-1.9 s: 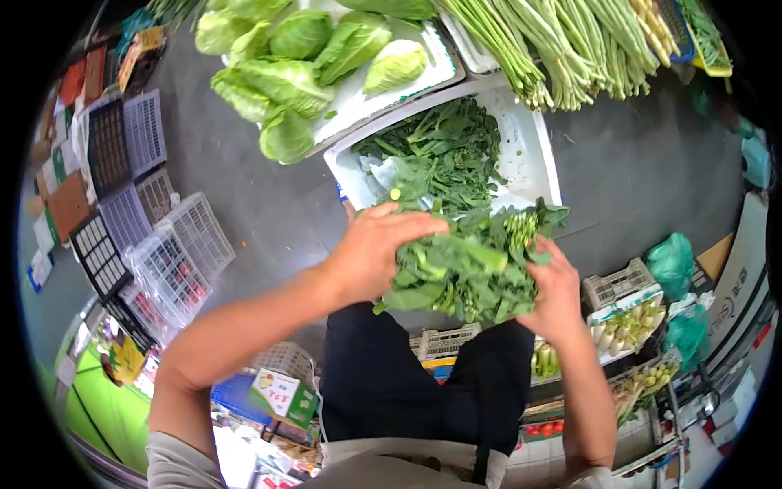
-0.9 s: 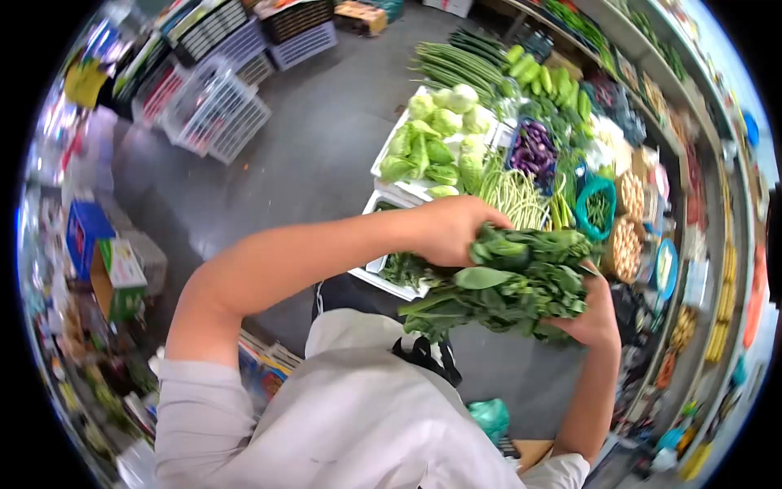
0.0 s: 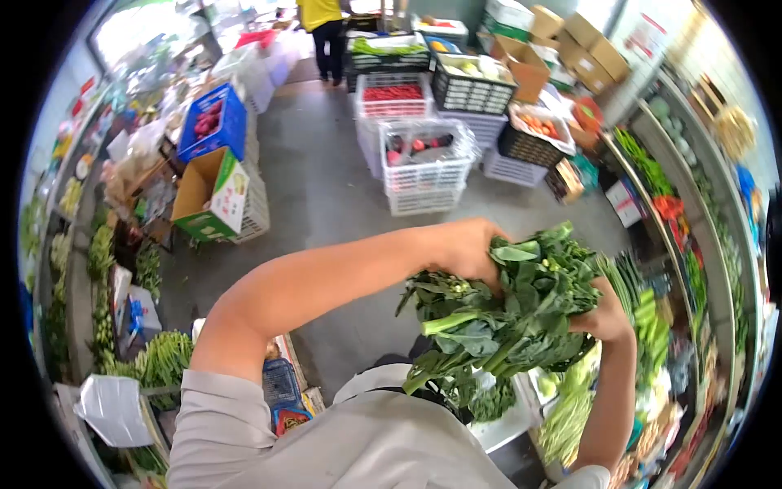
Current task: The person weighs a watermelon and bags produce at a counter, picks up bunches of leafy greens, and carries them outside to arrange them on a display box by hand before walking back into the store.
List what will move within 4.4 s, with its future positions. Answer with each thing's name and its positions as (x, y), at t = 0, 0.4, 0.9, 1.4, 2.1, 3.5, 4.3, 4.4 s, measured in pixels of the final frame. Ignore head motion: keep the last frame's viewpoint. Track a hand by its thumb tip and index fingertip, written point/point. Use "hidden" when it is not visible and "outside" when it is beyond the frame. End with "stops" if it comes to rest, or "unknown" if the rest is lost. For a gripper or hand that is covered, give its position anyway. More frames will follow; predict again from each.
bunch of Chinese broccoli: (513, 306) (360, 122) (263, 61) (235, 42) (228, 22) (266, 5) outside outside
left hand: (500, 299)/(512, 271) (337, 122)/(346, 105) (247, 66)/(251, 59) (221, 51)/(225, 47) (218, 28)/(222, 26) (250, 10)/(251, 10) outside outside
right hand: (560, 331)/(575, 288) (398, 117)/(392, 103) (284, 46)/(278, 45) (248, 32)/(243, 33) (238, 16)/(234, 17) outside outside outside

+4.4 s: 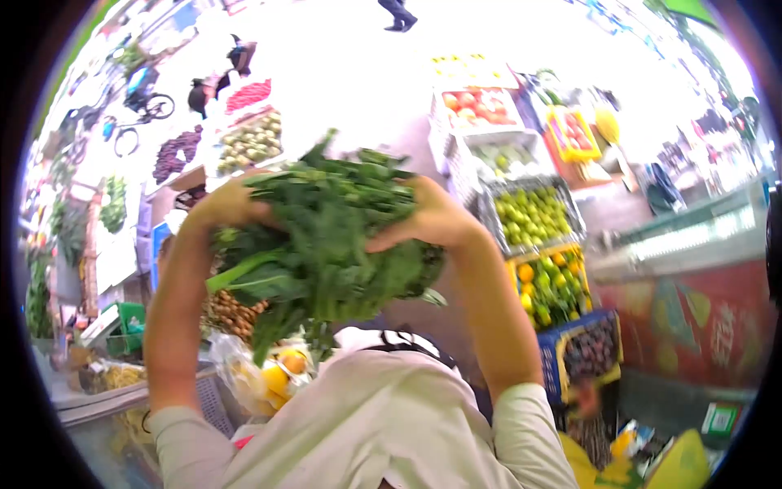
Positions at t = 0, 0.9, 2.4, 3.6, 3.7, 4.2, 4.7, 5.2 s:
bunch of Chinese broccoli: (324, 242) (370, 24) outside (167, 35) (159, 42) (125, 84) (105, 118) (93, 138)
left hand: (278, 222)/(291, 190) (362, 14)/(364, 16) outside (162, 37)/(160, 40) (155, 44)/(152, 47) (122, 90)/(120, 94) (102, 125)/(101, 128) (91, 144)/(91, 146)
right hand: (374, 247)/(361, 204) (396, 16)/(390, 10) outside (168, 27)/(164, 30) (160, 35)/(157, 38) (124, 79)/(123, 83) (105, 112)/(103, 116) (93, 131)/(93, 135)

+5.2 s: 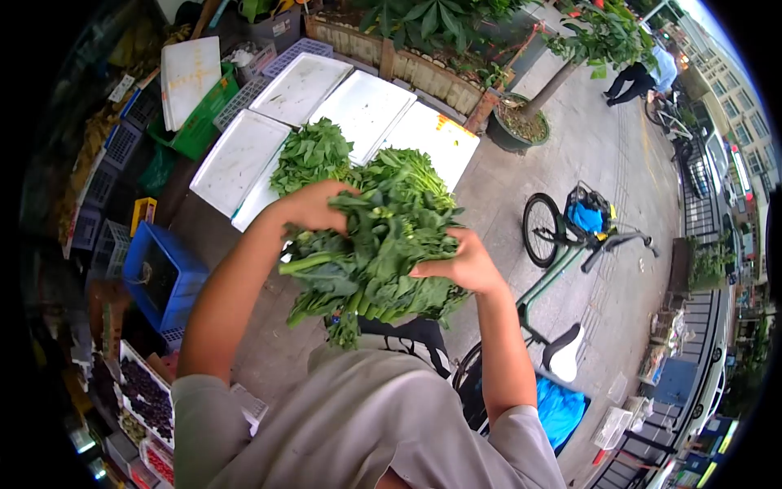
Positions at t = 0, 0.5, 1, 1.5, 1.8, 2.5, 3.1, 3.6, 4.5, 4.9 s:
bunch of Chinese broccoli: (379, 254) (450, 191) (502, 133) (502, 102) (490, 98) (477, 129) (429, 143) (419, 137) (419, 142) (424, 130)
left hand: (344, 235)/(360, 217) (406, 176)/(410, 163) (474, 115)/(475, 102) (484, 93)/(485, 85) (473, 99)/(472, 92) (460, 128)/(464, 127) (419, 141)/(417, 141) (426, 161)/(410, 162) (423, 155)/(414, 164) (449, 139)/(444, 142)
right hand: (415, 274)/(418, 249) (491, 190)/(471, 170) (535, 135)/(521, 124) (529, 102)/(522, 95) (510, 97)/(502, 93) (484, 127)/(484, 126) (430, 151)/(434, 142) (409, 147)/(416, 138) (402, 148)/(402, 148) (428, 125)/(427, 128)

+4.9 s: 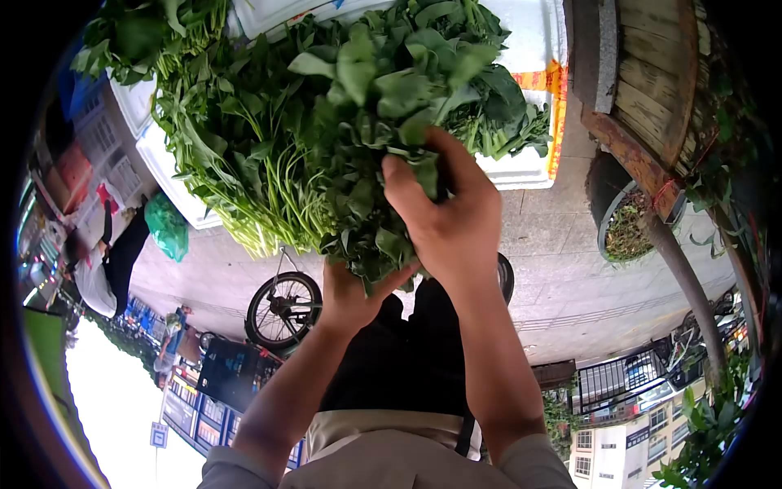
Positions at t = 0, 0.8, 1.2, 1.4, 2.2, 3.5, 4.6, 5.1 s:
bunch of Chinese broccoli: (397, 128) (435, 95) (426, 101) (415, 132) (491, 175) (429, 151) (419, 131) (420, 136)
left hand: (408, 252)/(398, 229) (378, 84)/(399, 83) (368, 73)/(393, 76) (341, 164)/(363, 137) (435, 237)/(441, 215) (419, 243)/(371, 198) (461, 189)/(456, 176) (459, 230)/(472, 210)
right hand: (395, 160)/(414, 139) (454, 100)/(477, 90) (449, 100)/(462, 92) (454, 154)/(459, 129) (518, 180)/(500, 163) (498, 176)/(505, 164) (476, 166)/(479, 147) outside

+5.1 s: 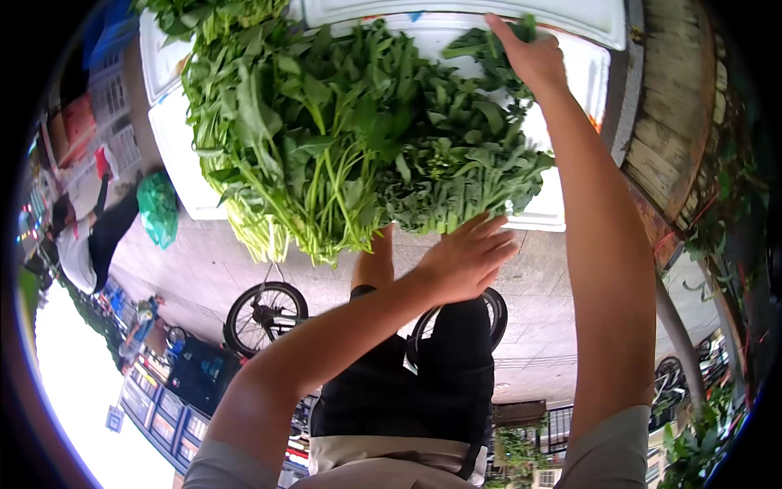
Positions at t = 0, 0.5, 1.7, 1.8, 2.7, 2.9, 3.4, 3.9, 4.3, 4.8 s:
bunch of Chinese broccoli: (462, 165) (462, 165) (467, 172) (465, 163) (468, 169) (467, 161) (472, 163) (478, 162) (476, 164) (468, 167)
left hand: (496, 262)/(512, 244) (404, 324)/(400, 304) (397, 257)/(398, 245) (415, 253)/(405, 234) (432, 251)/(378, 213) (466, 237)/(390, 195) (443, 261)/(381, 210) (444, 259)/(383, 209) (416, 259)/(373, 207) (432, 263)/(380, 215)
right hand: (492, 32)/(551, 41) (540, 55)/(561, 51) (466, 233)/(431, 220) (467, 238)/(449, 214) (516, 205)/(536, 195) (519, 187)/(512, 182) (528, 190)/(523, 185) (530, 182)/(507, 181) (516, 178)/(509, 173) (432, 102)/(456, 83)

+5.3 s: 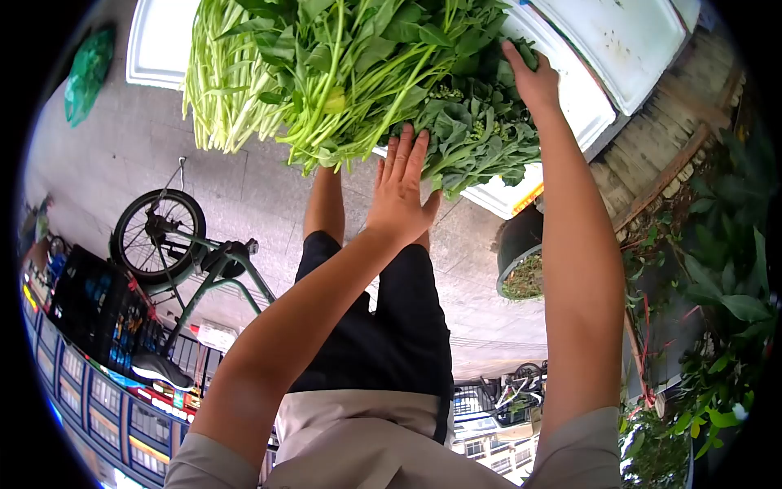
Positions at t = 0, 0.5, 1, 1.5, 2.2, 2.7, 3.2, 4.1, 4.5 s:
bunch of Chinese broccoli: (479, 132) (478, 134) (490, 139) (460, 142) (458, 127) (458, 127) (458, 127) hidden hidden
left hand: (437, 192)/(423, 131) (435, 188)/(425, 132) (412, 222)/(399, 159) (415, 242)/(383, 199) (331, 318)/(320, 288) (297, 358)/(298, 345) (89, 304)/(94, 270) (123, 382)/(125, 375) (55, 366)/(59, 362)
right hand: (501, 52)/(531, 58) (552, 30)/(567, 36) (644, 139)/(648, 115) (482, 125)/(503, 106) (440, 211)/(474, 189) (599, 290)/(598, 287) (363, 323)/(389, 285) unknown

